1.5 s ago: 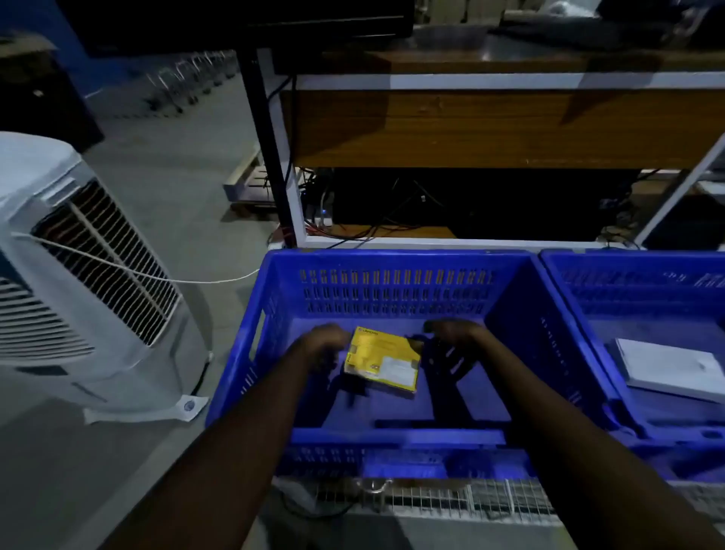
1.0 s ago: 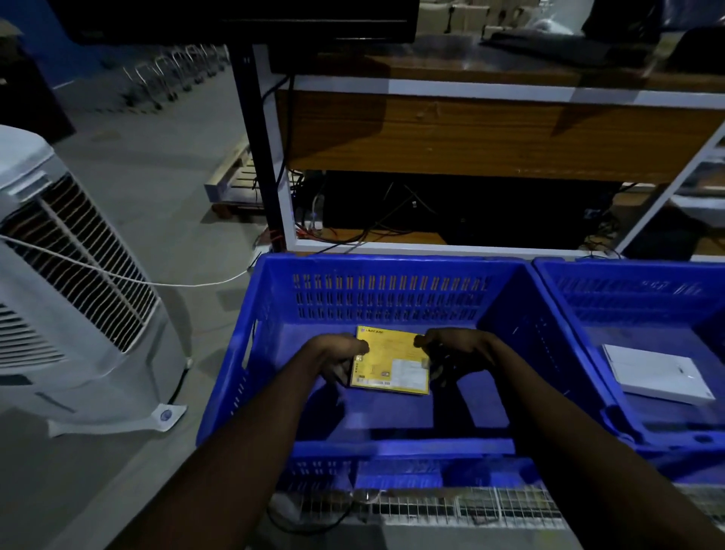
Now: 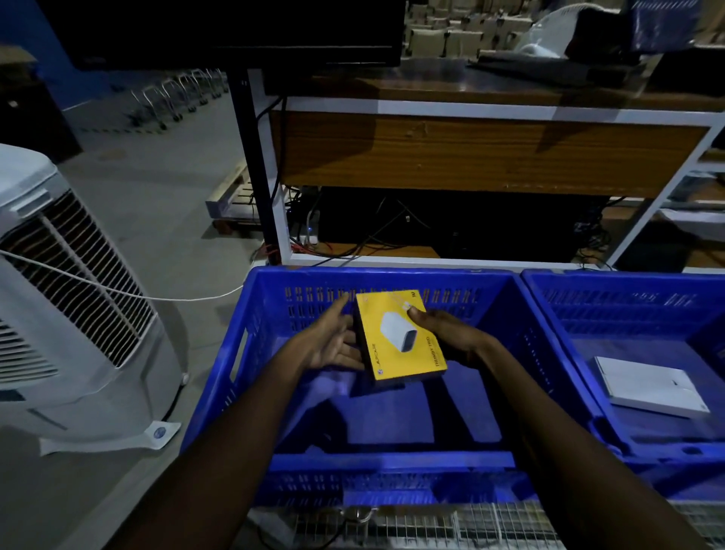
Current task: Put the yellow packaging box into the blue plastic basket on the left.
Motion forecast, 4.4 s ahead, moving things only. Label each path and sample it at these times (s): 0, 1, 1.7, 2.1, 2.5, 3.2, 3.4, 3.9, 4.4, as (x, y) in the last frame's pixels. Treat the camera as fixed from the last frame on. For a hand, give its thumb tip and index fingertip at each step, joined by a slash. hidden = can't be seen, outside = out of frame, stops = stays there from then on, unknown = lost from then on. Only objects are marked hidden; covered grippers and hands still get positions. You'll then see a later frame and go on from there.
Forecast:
yellow packaging box: (400, 335) (379, 333) (347, 322) (344, 328) (302, 325) stops
left hand: (351, 294)/(374, 326) (356, 343)/(351, 320) (345, 338)/(338, 312) (338, 354)/(345, 338) (330, 341)/(326, 336) (427, 334)/(425, 291) (507, 334)/(506, 283) (672, 339)/(641, 306) (617, 344)/(605, 364)
right hand: (404, 308)/(397, 323) (404, 343)/(407, 338) (381, 321)/(383, 338) (381, 322)/(375, 334) (346, 338)/(338, 335) (441, 331)/(444, 297) (522, 332)/(524, 296) (706, 335)/(691, 319) (702, 351)/(692, 364)

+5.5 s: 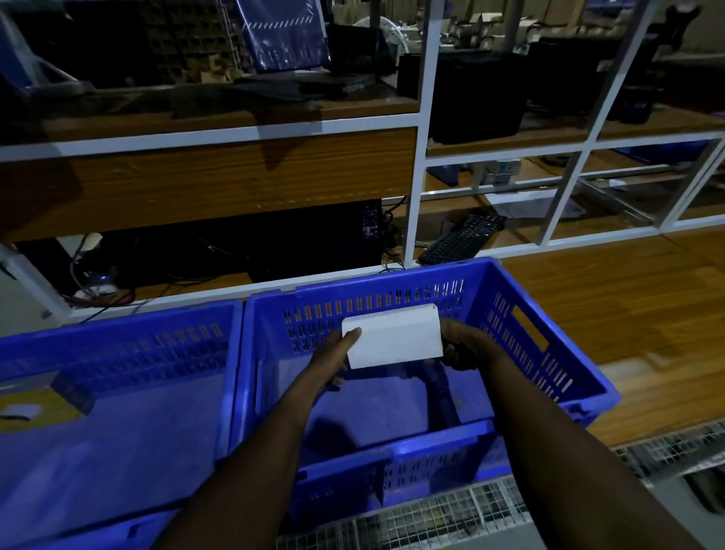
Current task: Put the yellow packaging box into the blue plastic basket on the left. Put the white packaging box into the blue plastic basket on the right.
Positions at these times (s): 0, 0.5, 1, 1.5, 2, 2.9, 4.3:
white packaging box: (392, 337) (387, 343) (365, 333) (327, 344) (307, 347) (310, 362) (310, 362)
left hand: (360, 328)/(352, 342) (360, 354)/(349, 334) (351, 353)/(345, 344) (350, 360)/(346, 350) (350, 355)/(347, 347) outside/(589, 542) unknown
right hand: (422, 323)/(426, 345) (428, 308)/(427, 339) (399, 318)/(396, 328) (369, 325)/(366, 334) (361, 320)/(368, 334) outside unknown

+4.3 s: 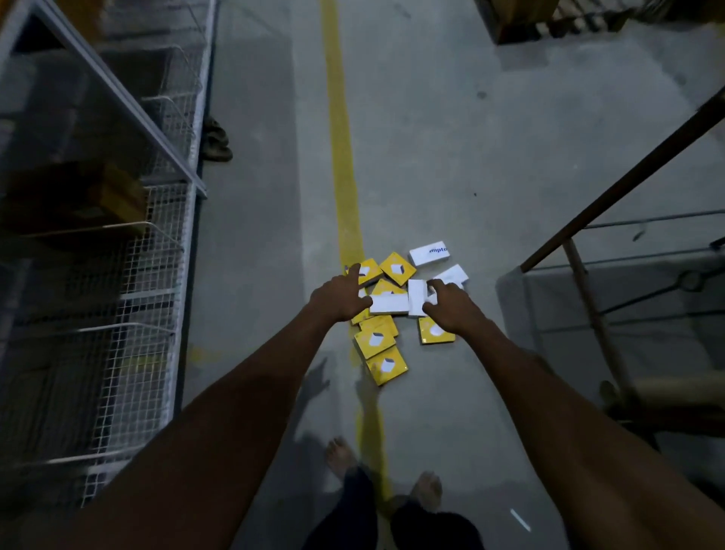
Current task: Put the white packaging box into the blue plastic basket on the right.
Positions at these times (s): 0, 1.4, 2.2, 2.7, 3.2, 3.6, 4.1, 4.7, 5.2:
yellow packaging box: (375, 338) (381, 346) (376, 360) (330, 342) (175, 426) outside hidden hidden hidden
yellow packaging box: (386, 365) (389, 368) (392, 354) (378, 320) (230, 332) outside hidden hidden hidden
left hand: (370, 297)/(355, 262) (390, 349)/(366, 340) (381, 357)/(372, 363) (313, 338)/(351, 338) (158, 425)/(210, 413) outside unknown
right hand: (424, 308)/(430, 290) (395, 356)/(392, 363) (387, 360)/(395, 355) (385, 321)/(373, 331) (223, 325)/(224, 334) outside unknown

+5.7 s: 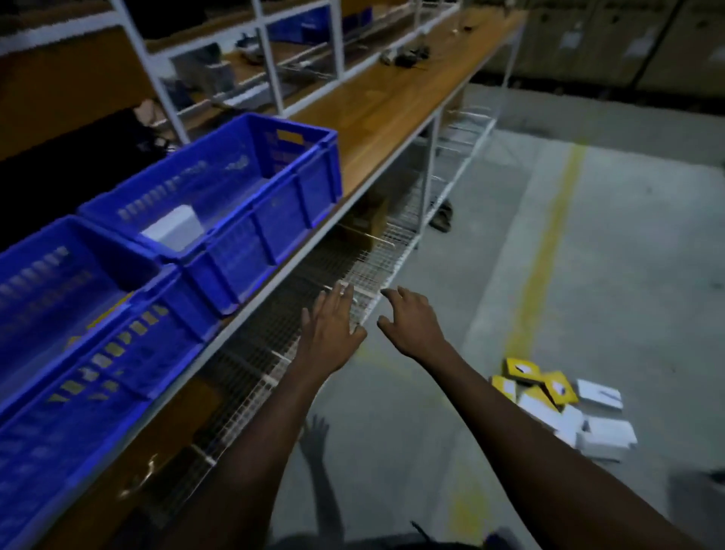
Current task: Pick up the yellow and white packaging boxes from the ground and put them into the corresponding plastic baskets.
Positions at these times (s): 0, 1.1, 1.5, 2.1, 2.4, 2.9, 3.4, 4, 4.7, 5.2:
yellow packaging box: (518, 428) (518, 428) (518, 428) (518, 428) (518, 426) (541, 387) (546, 297) (465, 273) (191, 232) outside
white packaging box: (540, 411) (540, 411) (540, 411) (537, 410) (546, 422) (578, 403) (589, 304) (512, 257) (250, 214) (91, 232)
left hand: (361, 326)/(347, 282) (580, 391)/(581, 366) (534, 415)/(536, 392) (521, 444)/(530, 417) (515, 444)/(530, 420) (553, 373)/(550, 389) (550, 281)/(559, 294) (477, 255)/(467, 256) (124, 230)/(140, 235) outside
right hand: (379, 319)/(384, 292) (617, 414)/(624, 419) (543, 428)/(554, 425) (539, 427)/(551, 408) (537, 428)/(560, 431) (580, 395)/(562, 403) (595, 292)/(591, 306) (526, 264)/(534, 255) (240, 217)/(257, 194) (63, 227)/(83, 199)

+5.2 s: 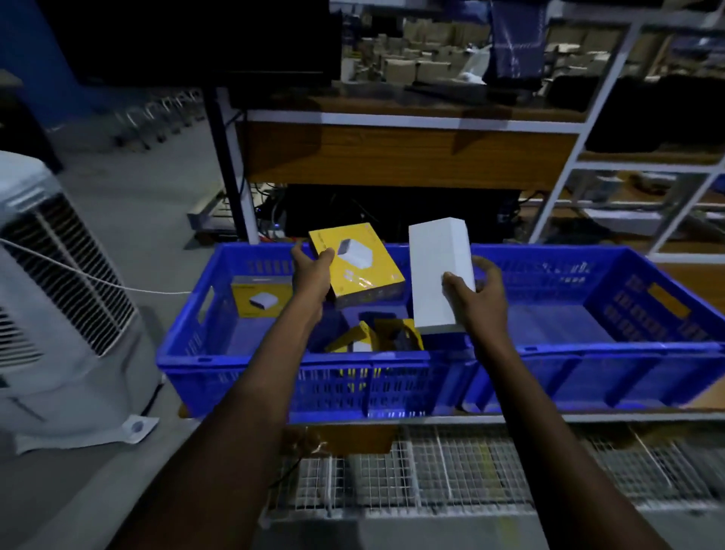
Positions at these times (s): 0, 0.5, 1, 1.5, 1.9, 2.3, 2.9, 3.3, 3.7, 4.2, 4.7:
yellow packaging box: (356, 262) (288, 337) (288, 337) (288, 337) (288, 337) hidden hidden hidden hidden hidden hidden
white packaging box: (441, 274) (426, 276) (499, 300) (608, 257) (593, 320) stops
left hand: (327, 251)/(303, 243) (382, 289)/(368, 266) (509, 301)/(488, 275) (626, 260)/(622, 241) (668, 286)/(666, 268) outside outside outside outside outside outside
right hand: (446, 276)/(469, 262) (434, 270)/(455, 250) (516, 301)/(543, 286) (642, 272)/(663, 245) (667, 293)/(663, 282) outside outside outside unknown

